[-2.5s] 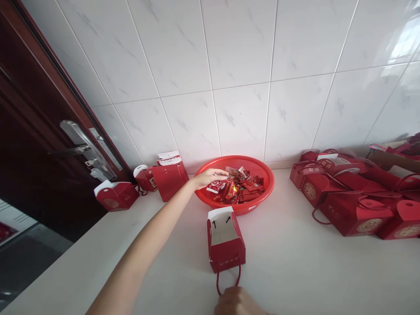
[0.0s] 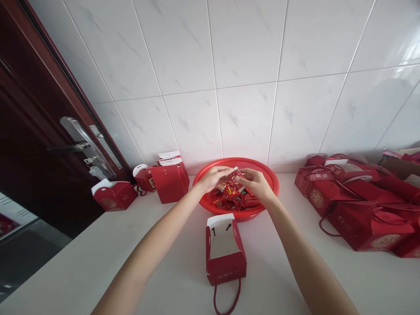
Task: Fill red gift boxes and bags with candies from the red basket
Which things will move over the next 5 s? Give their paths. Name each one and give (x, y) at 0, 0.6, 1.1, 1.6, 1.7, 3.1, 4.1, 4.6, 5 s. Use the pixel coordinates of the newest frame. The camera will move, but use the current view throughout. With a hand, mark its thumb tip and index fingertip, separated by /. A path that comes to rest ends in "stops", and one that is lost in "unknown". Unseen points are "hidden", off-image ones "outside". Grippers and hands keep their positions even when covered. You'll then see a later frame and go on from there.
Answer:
handful of red wrapped candies: (236, 178) (245, 171) stops
left hand: (234, 169)/(235, 175) (229, 196)/(233, 187) (231, 182)/(222, 182) (221, 179)/(220, 182) (219, 181)/(220, 180) (232, 213)/(237, 209) (228, 209)/(233, 204) (229, 194)/(237, 182) (235, 180)/(237, 173)
right hand: (234, 177)/(234, 173) (244, 172)/(245, 172) (244, 174)/(245, 173) stops

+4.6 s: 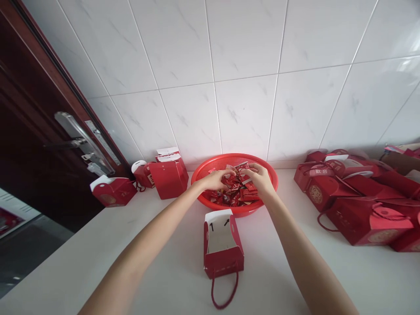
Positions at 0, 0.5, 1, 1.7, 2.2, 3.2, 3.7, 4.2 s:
handful of red wrapped candies: (243, 167) (243, 169) (245, 171) (241, 172) (241, 173) (242, 173) (242, 173) (252, 168)
left hand: (228, 190)/(236, 178) (233, 176)/(235, 169) (234, 180)/(235, 172) (236, 180)/(233, 179) (234, 174)/(232, 178) stops
right hand: (242, 170)/(244, 170) (241, 172)/(244, 170) (242, 173)/(246, 170) (233, 179)/(240, 172) (232, 180)/(240, 173) (232, 180)/(242, 174) (233, 180)/(240, 173) (242, 170)/(252, 168)

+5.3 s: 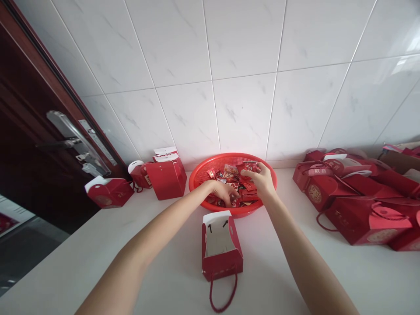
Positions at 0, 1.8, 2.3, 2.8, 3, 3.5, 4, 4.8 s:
left hand: (228, 211)/(233, 207) (244, 207)/(245, 198) (239, 211)/(248, 189) (240, 211)/(248, 194) (236, 206)/(244, 192) (227, 191)/(231, 191) (231, 209)/(231, 205) (224, 206)/(228, 205)

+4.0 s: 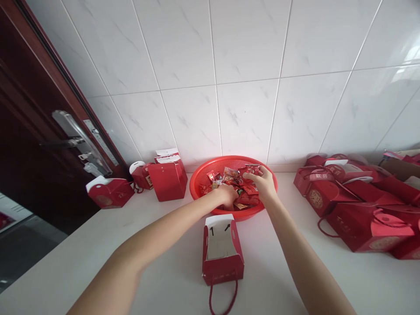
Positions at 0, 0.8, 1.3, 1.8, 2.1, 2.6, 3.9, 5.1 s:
left hand: (232, 212)/(232, 208) (225, 209)/(229, 208) (233, 192)/(237, 189) (231, 177)/(235, 175) (229, 172)/(233, 171) (232, 175)/(236, 172) (237, 175)/(237, 172) (239, 179)/(233, 179)

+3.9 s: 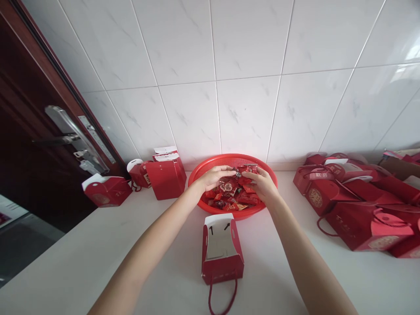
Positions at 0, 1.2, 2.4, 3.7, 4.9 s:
handful of red wrapped candies: (248, 172) (251, 170) (249, 170) (237, 168) (237, 173)
left hand: (237, 174)/(236, 171) (239, 177)/(233, 178) (228, 176)/(227, 166) (222, 183)/(221, 185) (219, 186)/(215, 183)
right hand: (241, 173)/(247, 171) (241, 173)/(251, 169) (239, 171)/(249, 167) (226, 186)/(231, 166) (229, 186)/(231, 174)

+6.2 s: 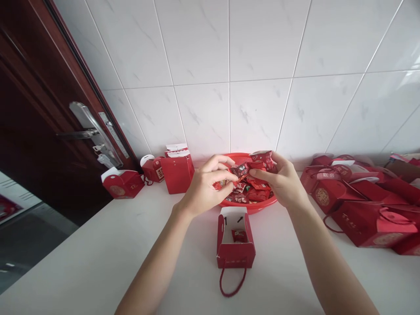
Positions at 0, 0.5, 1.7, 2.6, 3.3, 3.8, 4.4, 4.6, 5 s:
handful of red wrapped candies: (260, 164) hidden (241, 188) (243, 191) (244, 222) (239, 231) (238, 234) (240, 234) (243, 234)
left hand: (232, 181)/(238, 183) (228, 224)/(219, 223) (217, 222)/(230, 212) (218, 224)/(227, 212) (217, 226)/(239, 210) (216, 222)/(235, 211) (216, 224)/(232, 219) (219, 225)/(235, 219) (216, 222)/(228, 217)

